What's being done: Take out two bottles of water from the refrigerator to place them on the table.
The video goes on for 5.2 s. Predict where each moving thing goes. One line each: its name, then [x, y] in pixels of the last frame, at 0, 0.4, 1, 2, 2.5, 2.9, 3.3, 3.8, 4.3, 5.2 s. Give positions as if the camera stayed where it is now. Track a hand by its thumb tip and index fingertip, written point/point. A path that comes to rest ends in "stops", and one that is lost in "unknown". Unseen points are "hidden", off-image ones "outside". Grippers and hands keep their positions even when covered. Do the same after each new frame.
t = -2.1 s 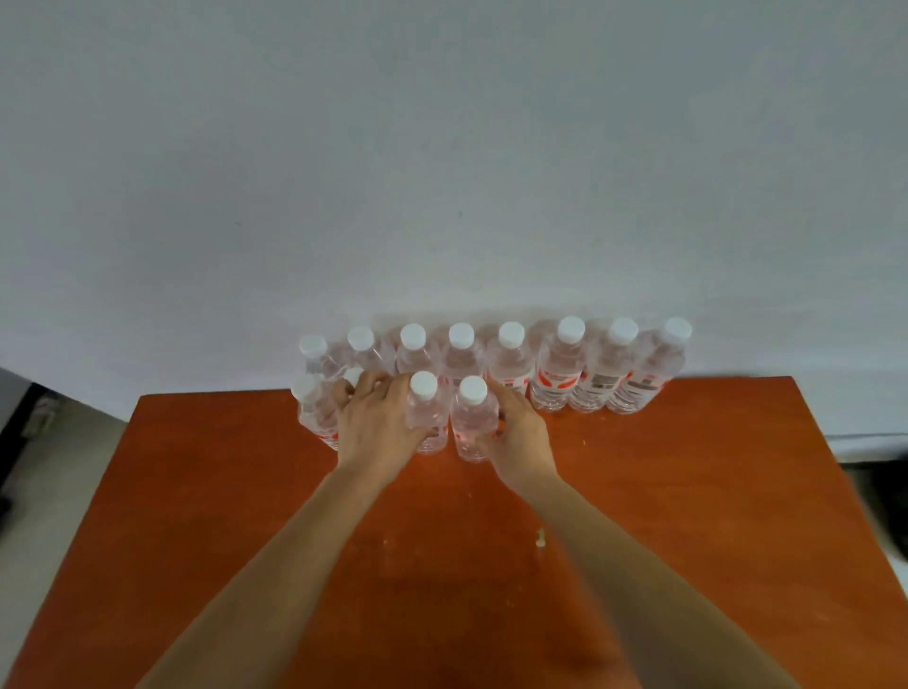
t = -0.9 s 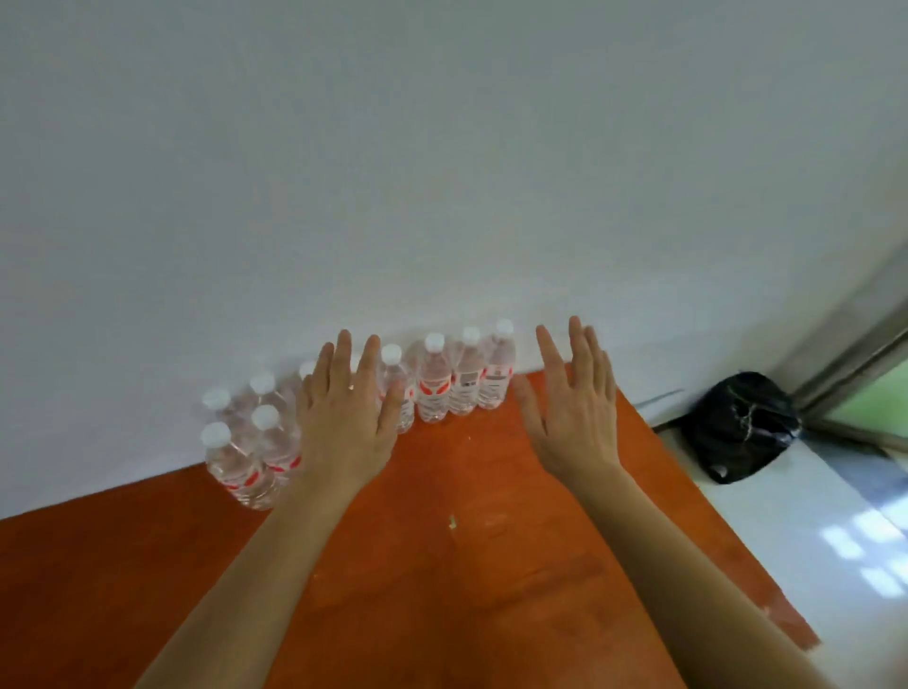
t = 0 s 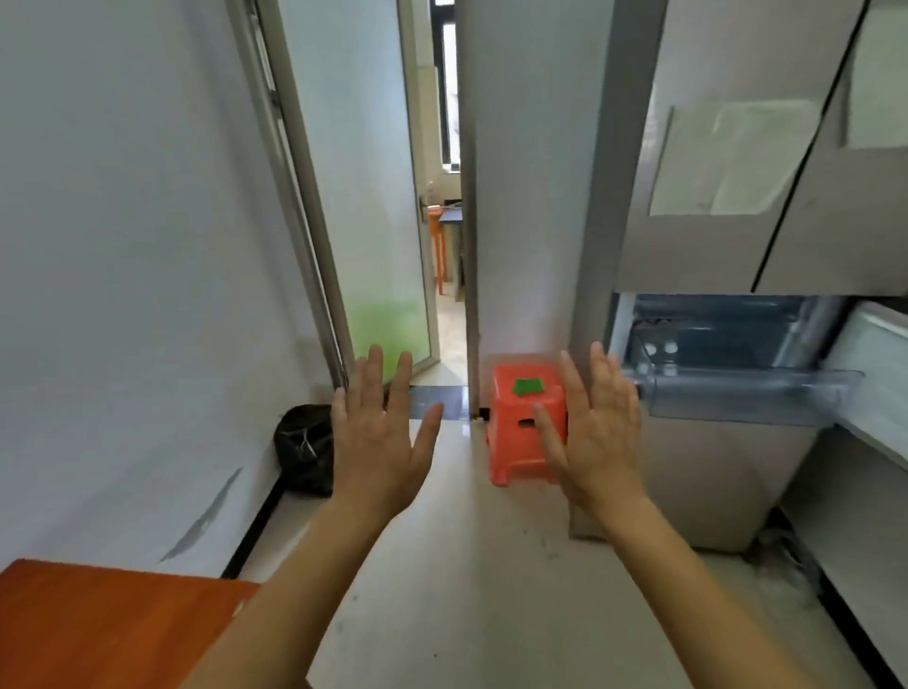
clear water bottle with white cap and red label: hidden [646, 342] [646, 342] [646, 342] [640, 344] [655, 343] [677, 327] [701, 355] [703, 365] [674, 317]
clear water bottle with white cap and red label: hidden [669, 339] [669, 339] [669, 339] [677, 346] [714, 334] [739, 332] [769, 349] [770, 362] [725, 306]
left hand: [433, 405]/[403, 357] [601, 369]/[577, 335] [713, 320]/[698, 297] [666, 357]/[650, 336] [661, 361]/[661, 342] [658, 347]/[662, 340] [691, 336]/[688, 325] [708, 345]/[706, 336] [731, 363]/[696, 347] [704, 312]/[670, 298]
right hand: [540, 406]/[568, 356] [685, 383]/[715, 347] [799, 328]/[825, 312] [698, 345]/[696, 347] [679, 340]/[675, 346] [728, 334]/[731, 344] [763, 321]/[763, 336] [767, 332]/[769, 336] [758, 359]/[774, 350] [716, 319]/[717, 292]

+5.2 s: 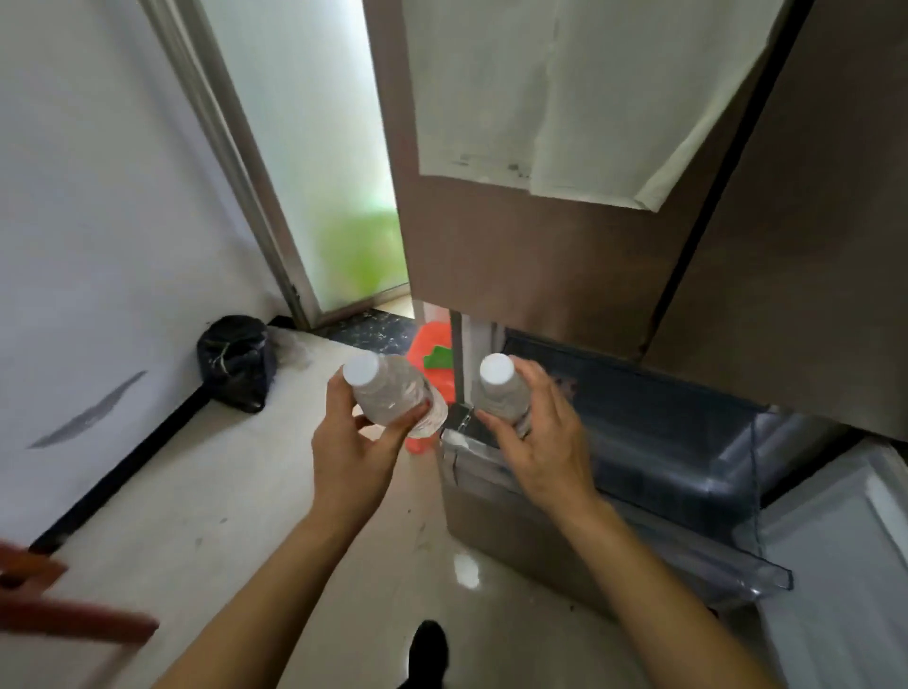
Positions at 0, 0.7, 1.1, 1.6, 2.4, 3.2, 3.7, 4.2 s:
clear water bottle with white cap and red label: [396, 393] outside outside outside outside outside outside outside
clear water bottle with white cap and red label: [502, 398] outside outside outside outside outside outside outside
left hand: [424, 409]/[371, 364] outside outside outside outside outside outside outside
right hand: [479, 416]/[512, 361] outside outside outside outside outside outside outside

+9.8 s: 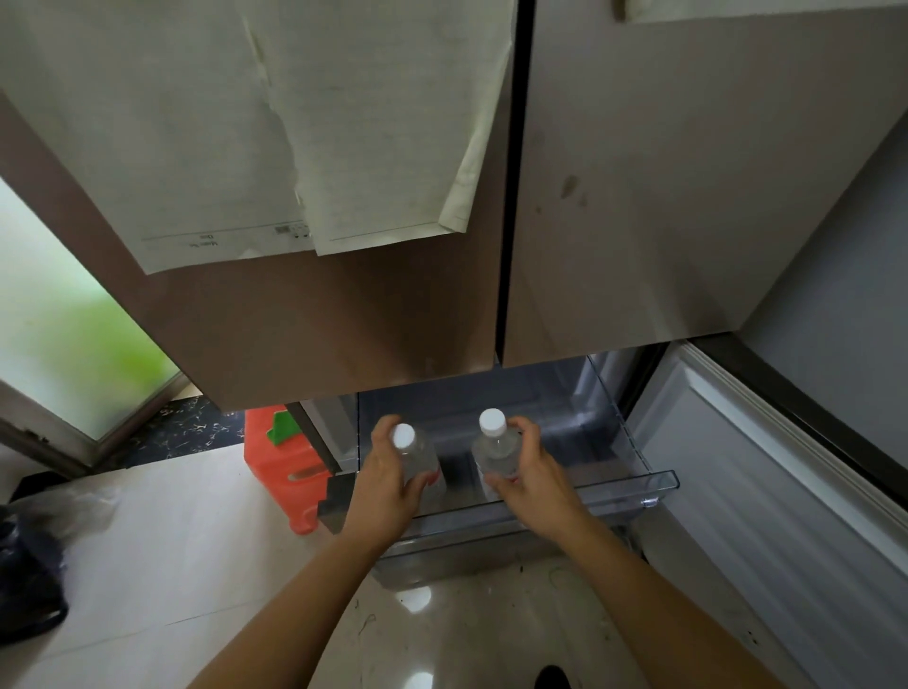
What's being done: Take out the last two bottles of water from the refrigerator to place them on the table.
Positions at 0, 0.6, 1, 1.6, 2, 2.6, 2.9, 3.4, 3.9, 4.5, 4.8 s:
clear water bottle with white cap and red label: [417, 462] [348, 469] outside hidden hidden hidden hidden hidden hidden hidden hidden
clear water bottle with white cap and red label: [497, 453] [418, 437] outside hidden hidden hidden hidden hidden hidden hidden hidden
left hand: [434, 476]/[401, 419] [372, 472]/[298, 410] outside unknown
right hand: [485, 478]/[506, 418] [416, 462]/[416, 389] outside unknown

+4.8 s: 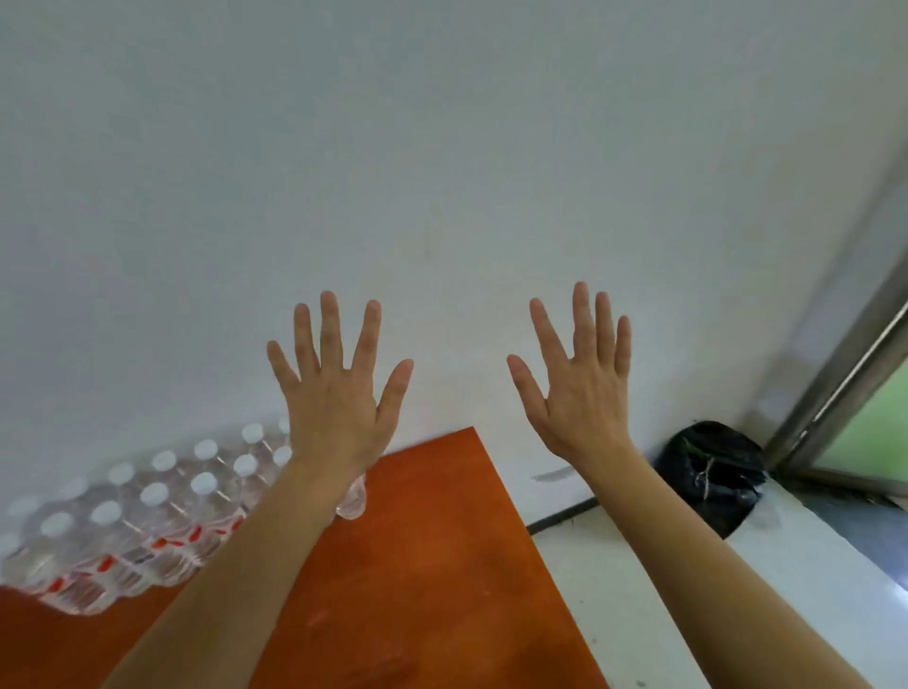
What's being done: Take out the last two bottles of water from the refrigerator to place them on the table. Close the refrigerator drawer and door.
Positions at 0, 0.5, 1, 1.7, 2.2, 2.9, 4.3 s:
left hand: [400, 360]/[366, 303] [866, 465]/[827, 352] unknown
right hand: [520, 357]/[543, 302] outside unknown

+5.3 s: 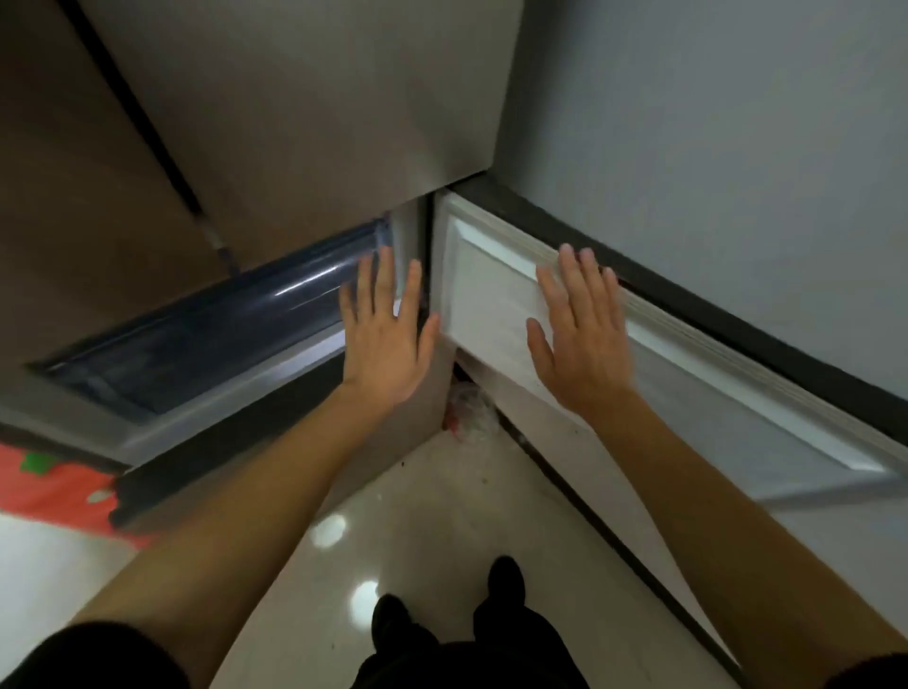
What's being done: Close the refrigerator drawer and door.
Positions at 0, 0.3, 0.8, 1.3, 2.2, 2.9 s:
brown refrigerator door with white lining: [667, 376] [648, 376] [707, 430] [632, 539] [228, 472] [270, 352]
left hand: [435, 315]/[410, 266] [674, 343]/[670, 289] [695, 350]/[661, 306] [610, 535]/[566, 458] outside outside
right hand: [538, 317]/[551, 268] [830, 390]/[872, 360] [850, 453]/[827, 410] [671, 507]/[645, 439] [177, 555]/[172, 452] [204, 454]/[167, 367]

